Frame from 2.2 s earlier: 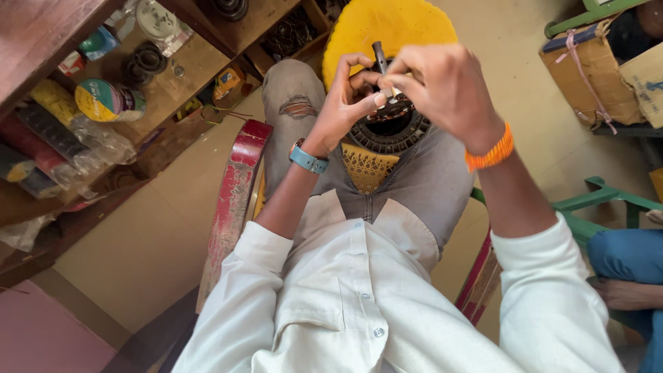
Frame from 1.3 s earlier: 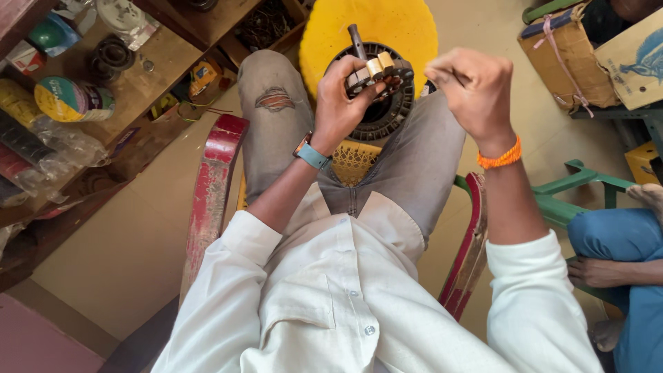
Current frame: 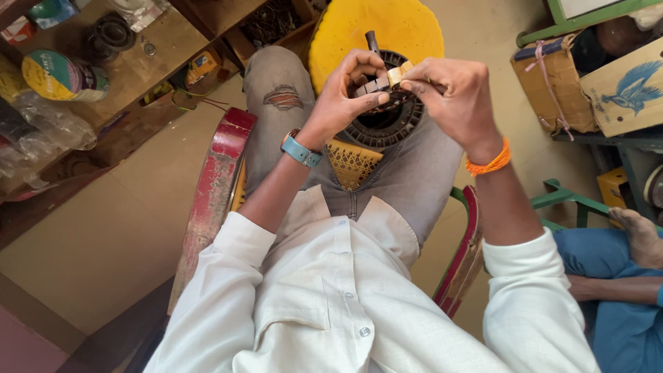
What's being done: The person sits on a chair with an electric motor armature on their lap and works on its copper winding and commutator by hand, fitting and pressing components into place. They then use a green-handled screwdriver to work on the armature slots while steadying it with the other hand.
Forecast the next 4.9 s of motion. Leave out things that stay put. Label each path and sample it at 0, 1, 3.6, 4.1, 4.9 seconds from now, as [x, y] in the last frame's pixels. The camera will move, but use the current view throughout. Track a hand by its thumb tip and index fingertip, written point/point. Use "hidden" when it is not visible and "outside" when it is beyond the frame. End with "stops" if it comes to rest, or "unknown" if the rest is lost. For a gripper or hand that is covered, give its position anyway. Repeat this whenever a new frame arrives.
motor armature with shaft and copper windings: [387, 86] [371, 84] [380, 77] stops
green-handled screwdriver: hidden hidden outside outside [376, 158]
left hand: [388, 98]/[379, 66] [372, 94]/[368, 77] unknown
right hand: [405, 82]/[407, 79] [409, 156]/[415, 154] [350, 164]/[340, 157] [356, 155]/[349, 141] [398, 164]/[383, 145]

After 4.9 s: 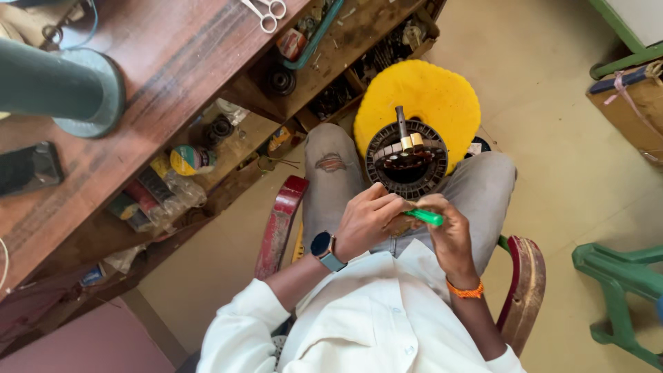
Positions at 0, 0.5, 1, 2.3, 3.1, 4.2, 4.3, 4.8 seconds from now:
motor armature with shaft and copper windings: [406, 151] [408, 150] [415, 182] [416, 185] [418, 182] [411, 145] [410, 144] [406, 144]
green-handled screwdriver: [416, 213] [552, 207] [516, 235] [447, 230] [440, 217] [570, 208] [556, 213] [513, 211]
left hand: [410, 221]/[411, 207] [411, 166]/[389, 127] [406, 205]/[409, 191] [412, 211]/[415, 186] [417, 208]/[420, 189] [407, 158]/[398, 121] [410, 162]/[402, 118] [409, 154]/[416, 121]
right hand: [429, 221]/[418, 203] [558, 211]/[567, 200] [518, 238]/[542, 217] [435, 226]/[450, 226] [422, 215]/[438, 207] [589, 206]/[570, 199] [572, 206]/[556, 201] [505, 208]/[502, 206]

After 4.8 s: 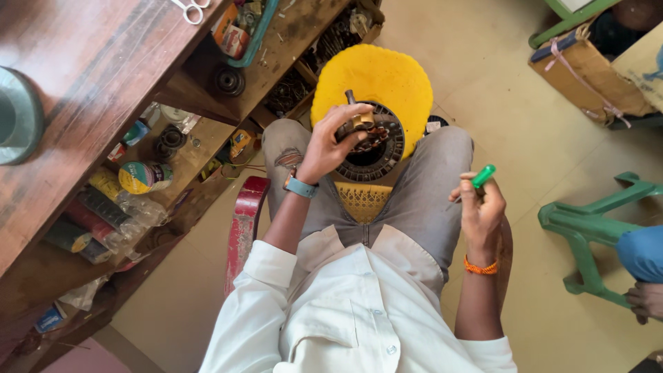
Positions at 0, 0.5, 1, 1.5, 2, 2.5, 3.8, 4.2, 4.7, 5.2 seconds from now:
green-handled screwdriver: [474, 182] [450, 190] [455, 199] [439, 187] [418, 199] [410, 197] [402, 198] [402, 199] stops
left hand: [366, 139]/[366, 104] [365, 141]/[343, 86] [368, 138]/[337, 79] [368, 128]/[361, 97] [368, 130]/[369, 108] [371, 134]/[359, 101] [373, 127]/[363, 114] [363, 130]/[361, 115] [363, 130]/[362, 112] [374, 125]/[362, 114]
right hand: [466, 180]/[463, 178] [454, 185]/[442, 181] [458, 199]/[447, 189] [429, 195]/[438, 210] [404, 208]/[423, 218] [404, 206]/[413, 206] [397, 208]/[405, 208] [399, 210]/[404, 209] stops

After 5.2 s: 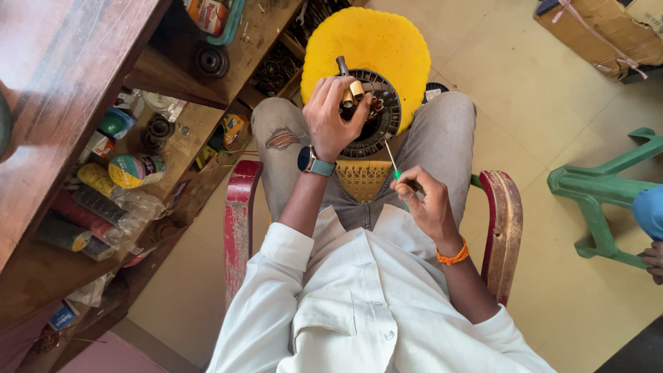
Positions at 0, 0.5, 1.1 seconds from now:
left hand: [367, 94]/[354, 82] [355, 105]/[352, 81] [362, 103]/[351, 77]
right hand: [400, 187]/[402, 184] [399, 189]/[401, 183] [402, 178]/[412, 157]

